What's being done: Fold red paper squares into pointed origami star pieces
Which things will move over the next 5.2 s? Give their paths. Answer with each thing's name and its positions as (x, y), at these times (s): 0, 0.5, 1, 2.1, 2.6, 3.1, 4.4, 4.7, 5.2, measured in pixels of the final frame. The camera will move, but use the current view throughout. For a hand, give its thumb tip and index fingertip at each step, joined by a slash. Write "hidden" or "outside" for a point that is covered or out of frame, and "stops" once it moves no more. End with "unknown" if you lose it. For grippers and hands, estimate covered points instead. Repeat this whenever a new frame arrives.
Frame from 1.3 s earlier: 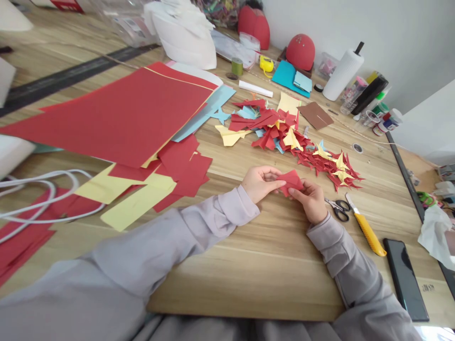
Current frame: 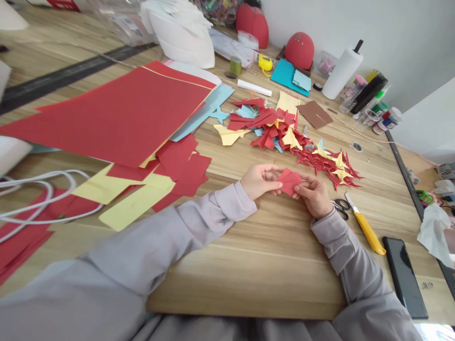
small folded red paper piece: (289, 182) (290, 186) (289, 180) (285, 192) (284, 186) (286, 189) stops
left hand: (287, 187)/(285, 173) (288, 190)/(287, 176) (287, 184)/(285, 173) (289, 188)/(287, 178) (286, 183)/(280, 178) (288, 190)/(286, 185) (287, 184)/(287, 178) (284, 184)/(285, 181) (290, 186)/(286, 183)
right hand: (294, 188)/(293, 176) (287, 193)/(290, 174) (292, 192)/(290, 176) (289, 188)/(290, 192) (287, 189)/(286, 189) (289, 188)/(288, 189) (292, 185)/(291, 181) stops

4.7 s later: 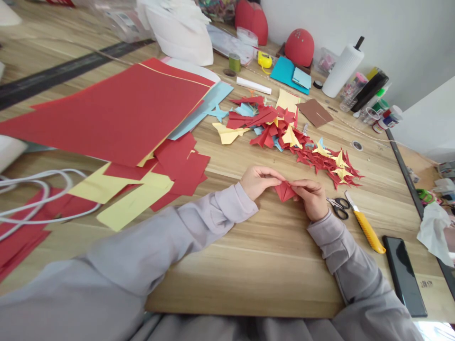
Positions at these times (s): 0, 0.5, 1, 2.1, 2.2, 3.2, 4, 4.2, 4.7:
left hand: (283, 183)/(284, 180) (290, 185)/(286, 182) (290, 185)/(286, 180) (289, 186)/(285, 180) (289, 186)/(285, 180) (287, 193)/(287, 183) stops
right hand: (292, 187)/(289, 184) (293, 186)/(289, 181) (290, 184)/(290, 189) (287, 189)/(288, 190) (286, 189)/(287, 191) stops

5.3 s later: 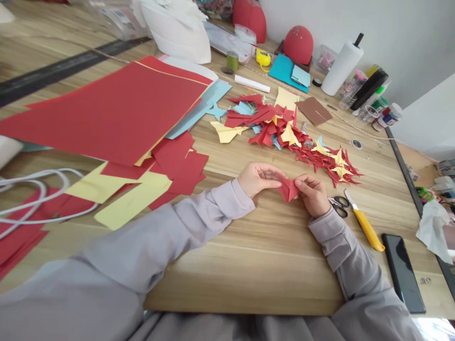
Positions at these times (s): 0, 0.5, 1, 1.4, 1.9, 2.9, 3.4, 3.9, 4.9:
small folded red paper piece: (287, 189) (287, 189) (287, 190) (288, 186) (288, 185) (284, 181) (287, 178) stops
left hand: (285, 187)/(284, 176) (286, 182)/(283, 177) (288, 183)/(284, 178) (285, 176)/(282, 173) (286, 192)/(289, 190) (286, 181)/(286, 176) (286, 183)/(284, 160) (286, 179)/(282, 177) (285, 178)/(287, 173)
right hand: (296, 182)/(295, 184) (291, 189)/(291, 179) (294, 180)/(292, 189) (296, 177)/(294, 185) (292, 180)/(290, 185) (288, 185)/(287, 179) (290, 183)/(294, 182) (293, 179)/(296, 180) (303, 174)/(297, 176)

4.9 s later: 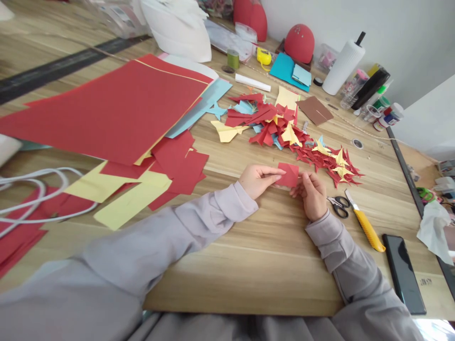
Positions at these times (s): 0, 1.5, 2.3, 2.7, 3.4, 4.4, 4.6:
right hand: (303, 174)/(297, 176) (292, 180)/(296, 183) (288, 183)/(297, 174) (289, 182)/(295, 172) (289, 182)/(296, 174) (294, 178)/(302, 172) (294, 178)/(302, 172)

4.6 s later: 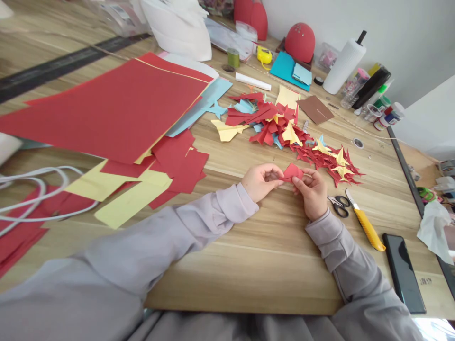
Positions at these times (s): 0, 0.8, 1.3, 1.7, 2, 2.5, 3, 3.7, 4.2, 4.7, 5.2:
right hand: (294, 178)/(302, 172) (295, 178)/(304, 172) (291, 180)/(301, 173) (294, 178)/(303, 172) (298, 177)/(306, 171) (289, 183)/(299, 175) (289, 183)/(298, 175) (286, 185)/(290, 190) (288, 183)/(291, 189) (294, 179)/(296, 188) (292, 179)/(294, 188)

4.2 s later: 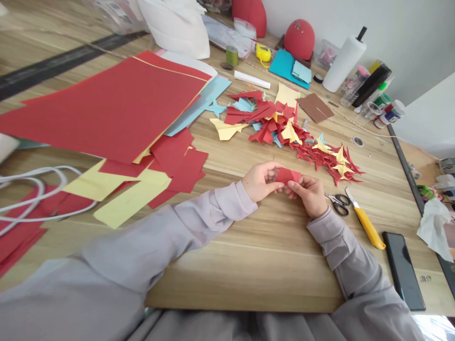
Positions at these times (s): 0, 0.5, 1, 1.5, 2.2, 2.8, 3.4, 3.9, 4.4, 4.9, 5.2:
left hand: (287, 187)/(287, 172) (287, 184)/(286, 169) (290, 181)/(287, 169) (287, 182)/(287, 167) (288, 186)/(286, 170) (288, 189)/(286, 171) (287, 182)/(282, 165) (288, 180)/(283, 164) (285, 175)/(280, 162) stops
right hand: (288, 182)/(290, 188) (294, 178)/(296, 187) (291, 177)/(294, 187) (293, 175)/(296, 184) (288, 180)/(290, 187) (285, 184)/(286, 186) (291, 178)/(299, 187) (296, 175)/(298, 185) (305, 169)/(296, 181) (292, 179)/(295, 186) (291, 182)/(294, 190)

